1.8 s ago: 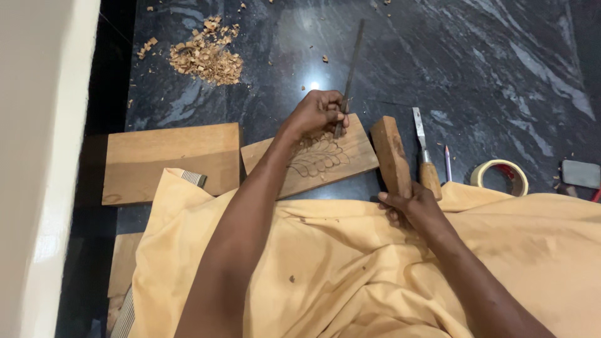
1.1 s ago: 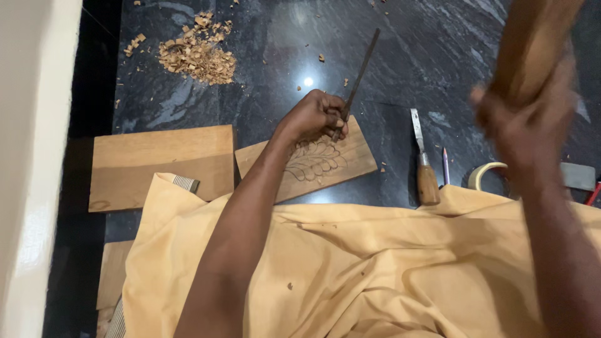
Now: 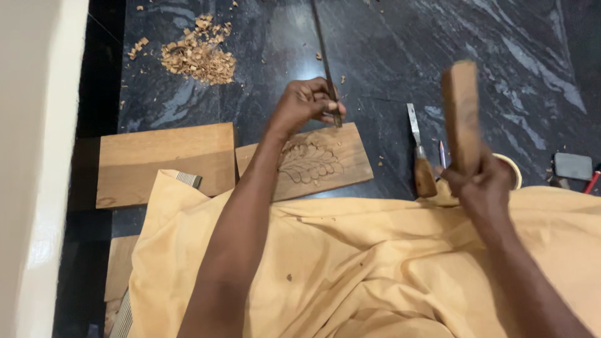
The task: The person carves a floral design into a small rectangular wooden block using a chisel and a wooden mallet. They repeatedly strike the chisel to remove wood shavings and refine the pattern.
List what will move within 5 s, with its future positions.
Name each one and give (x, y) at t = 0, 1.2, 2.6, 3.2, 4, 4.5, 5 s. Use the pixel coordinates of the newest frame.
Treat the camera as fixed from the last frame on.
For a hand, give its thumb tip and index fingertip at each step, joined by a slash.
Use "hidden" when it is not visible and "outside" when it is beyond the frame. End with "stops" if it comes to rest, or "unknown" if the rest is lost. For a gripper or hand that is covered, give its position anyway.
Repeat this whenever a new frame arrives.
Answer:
thin dark metal carving chisel: (326, 64) (369, 100) (360, 95) (381, 121) (379, 123) (386, 137) (379, 143)
wooden block mallet: (462, 125) (504, 76) (409, 163) (451, 143) (536, 127) (506, 114) (464, 136)
left hand: (335, 100)/(339, 96) (346, 135)/(353, 133) (346, 129)/(352, 128) (349, 145)/(357, 146) (351, 147)/(356, 150) (349, 156)/(352, 158) (346, 154)/(353, 157)
right hand: (439, 169)/(460, 143) (458, 136)/(481, 118) (395, 200)/(407, 184) (421, 186)/(441, 168) (474, 173)/(502, 166) (449, 172)/(489, 140) (437, 182)/(476, 142)

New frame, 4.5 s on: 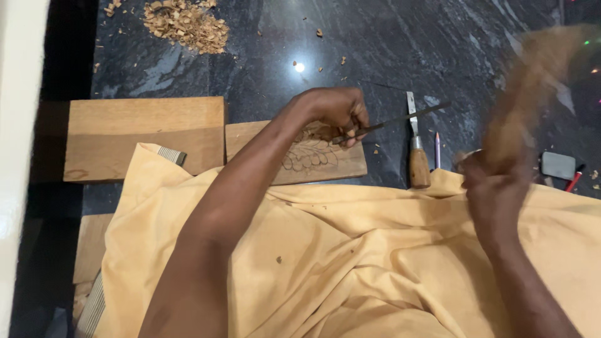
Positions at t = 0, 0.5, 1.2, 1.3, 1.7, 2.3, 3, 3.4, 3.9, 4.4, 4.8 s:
thin dark metal carving chisel: (392, 122) (385, 128) (232, 74) (219, 67) (208, 74) (191, 75) (229, 78) (278, 80) (292, 97) (325, 47) (343, 51)
wooden block mallet: (522, 103) (477, 124) (378, 124) (382, 126) (389, 137) (389, 137) (389, 137) (393, 139) (398, 142) (392, 140) (386, 138)
small wooden block with floral carving: (297, 151) (297, 151) (297, 151) (297, 151) (297, 151) (297, 151) (303, 139) stops
left hand: (352, 139)/(355, 141) (349, 137)/(357, 141) (261, 85)/(260, 83) (256, 81)/(256, 79) (240, 80)/(239, 76) (231, 77)/(223, 71) (265, 88)/(262, 88) (303, 98)/(304, 98) (314, 106)/(317, 109) (339, 60)/(345, 66) (352, 66)/(353, 70)
right hand: (455, 161)/(499, 130) (442, 170)/(487, 131) (372, 152)/(395, 133) (378, 155)/(401, 134) (295, 176)/(293, 140) (317, 106)/(343, 63) (353, 144)/(362, 121) (386, 180)/(410, 140) (396, 171)/(412, 151) (385, 174)/(408, 154) (382, 174)/(406, 154)

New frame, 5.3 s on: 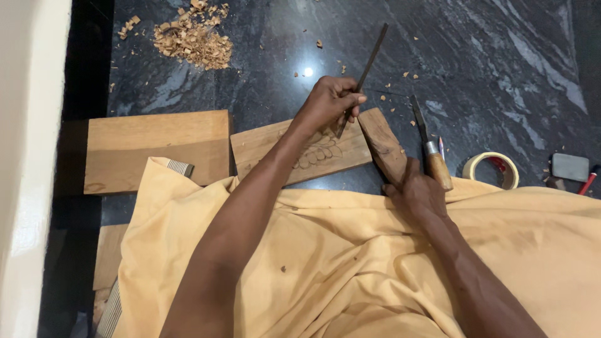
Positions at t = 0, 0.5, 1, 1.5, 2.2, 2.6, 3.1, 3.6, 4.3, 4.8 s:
thin dark metal carving chisel: (362, 81) (362, 80) (372, 88) (378, 98) (377, 107) (344, 98) (366, 101) (371, 103) (386, 137) (389, 140)
wooden block mallet: (385, 150) (413, 135) (537, 78) (550, 52) (447, 74) (496, 82) (497, 156) (494, 157) (582, 127) (508, 136)
left hand: (365, 97)/(362, 102) (364, 95)/(362, 97) (369, 105)/(371, 105) (372, 115)/(371, 119) (370, 123)/(369, 126) (347, 114)/(348, 119) (367, 117)/(366, 123) (370, 118)/(369, 122) (379, 152)/(373, 155) (377, 154)/(374, 154)
right hand: (385, 188)/(407, 166) (403, 174)/(423, 151) (492, 142)/(496, 136) (487, 92)/(515, 67) (457, 129)/(469, 76) (463, 139)/(506, 93) (457, 197)/(483, 171) (455, 197)/(477, 176) (493, 166)/(545, 142) (472, 183)/(519, 153)

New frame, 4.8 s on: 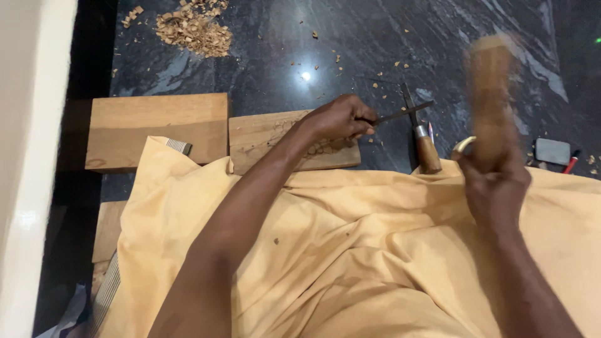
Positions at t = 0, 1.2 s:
thin dark metal carving chisel: (383, 119) (294, 95)
wooden block mallet: (490, 105) (471, 116)
left hand: (372, 133)/(368, 133) (312, 106)/(316, 104)
right hand: (459, 155)/(501, 124) (437, 160)/(459, 140)

